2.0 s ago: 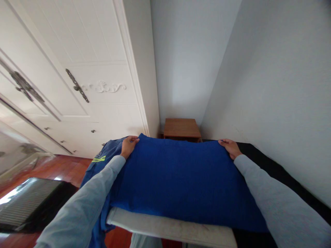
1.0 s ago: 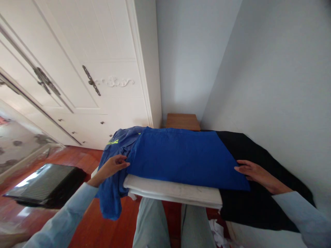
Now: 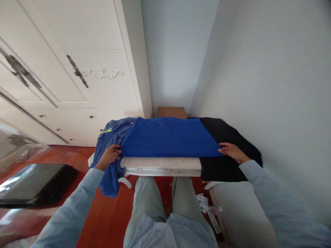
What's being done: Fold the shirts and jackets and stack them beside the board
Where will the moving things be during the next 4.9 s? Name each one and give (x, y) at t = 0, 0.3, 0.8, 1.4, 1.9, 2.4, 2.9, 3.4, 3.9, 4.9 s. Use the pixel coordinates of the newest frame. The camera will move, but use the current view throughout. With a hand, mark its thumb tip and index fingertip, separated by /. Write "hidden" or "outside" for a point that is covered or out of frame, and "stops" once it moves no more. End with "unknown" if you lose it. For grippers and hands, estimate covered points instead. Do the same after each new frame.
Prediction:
left hand: (122, 150)/(121, 148) (143, 142)/(142, 136) (160, 152)/(161, 143) (144, 152)/(142, 146) (157, 129)/(155, 124) (151, 127)/(144, 124) (149, 128)/(142, 125) stops
right hand: (216, 150)/(217, 145) (200, 138)/(199, 133) (171, 158)/(168, 148) (185, 153)/(184, 146) (161, 131)/(163, 125) (182, 128)/(183, 123) (188, 126)/(192, 123) (148, 130)/(148, 125) (172, 121)/(174, 119) (187, 124)/(189, 120)

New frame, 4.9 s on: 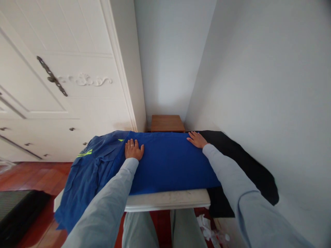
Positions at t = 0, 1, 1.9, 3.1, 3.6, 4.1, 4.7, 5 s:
left hand: (142, 145)/(135, 140) (143, 145)/(135, 140) (183, 186)/(182, 168) (127, 188)/(119, 175) (160, 198)/(156, 177) (179, 191)/(183, 185) (165, 211)/(172, 198) (164, 212)/(171, 199)
right hand: (187, 138)/(188, 133) (193, 173)/(191, 160) (173, 175)/(173, 163) (173, 181)/(173, 167) (185, 190)/(179, 184) (194, 237)/(192, 243) (190, 216)/(188, 220) (192, 215)/(190, 218)

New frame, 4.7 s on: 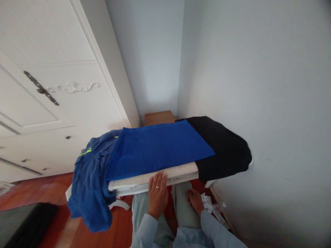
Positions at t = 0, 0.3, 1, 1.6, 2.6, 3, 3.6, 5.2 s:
plain royal blue shirt: (159, 147) (159, 147) (159, 147) (159, 147) (161, 146) (165, 148) (166, 147) (229, 165)
left hand: (162, 186)/(167, 174) (162, 187)/(166, 175) (164, 185)/(166, 175) (200, 160)/(199, 153) (196, 151)/(195, 147) (123, 179)/(121, 181) (118, 161)/(116, 164) (181, 129)/(179, 123)
right hand: (188, 191)/(186, 194) (189, 190)/(188, 193) (189, 189)/(188, 192) (189, 190)/(189, 193) (200, 126)/(190, 137) (186, 124)/(184, 132) (181, 126)/(181, 126) (286, 163)/(284, 160)

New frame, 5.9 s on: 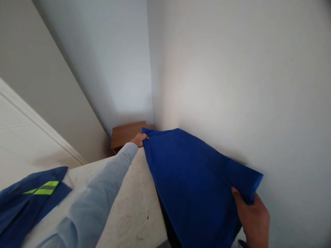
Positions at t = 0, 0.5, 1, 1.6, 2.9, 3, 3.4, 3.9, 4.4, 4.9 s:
plain royal blue shirt: (191, 178) (187, 175) (183, 178) (188, 193) (155, 171) stops
left hand: (150, 137)/(149, 132) (149, 133)/(148, 129) (147, 139)/(141, 133) (153, 148)/(149, 146) (176, 187)/(172, 167) stops
right hand: (233, 187)/(237, 190) (229, 215)/(232, 202) (227, 202)/(224, 198) (236, 214)/(232, 213) (140, 144)/(149, 147) (142, 143)/(151, 147) (163, 134)/(170, 139) (172, 133)/(175, 136) (173, 168)/(169, 158) (182, 165)/(185, 153)

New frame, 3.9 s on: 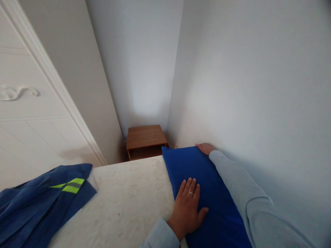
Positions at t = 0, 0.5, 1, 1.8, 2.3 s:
right hand: (195, 143)/(197, 147) (200, 185)/(195, 172) (211, 183)/(212, 169) (256, 245)/(256, 220) outside

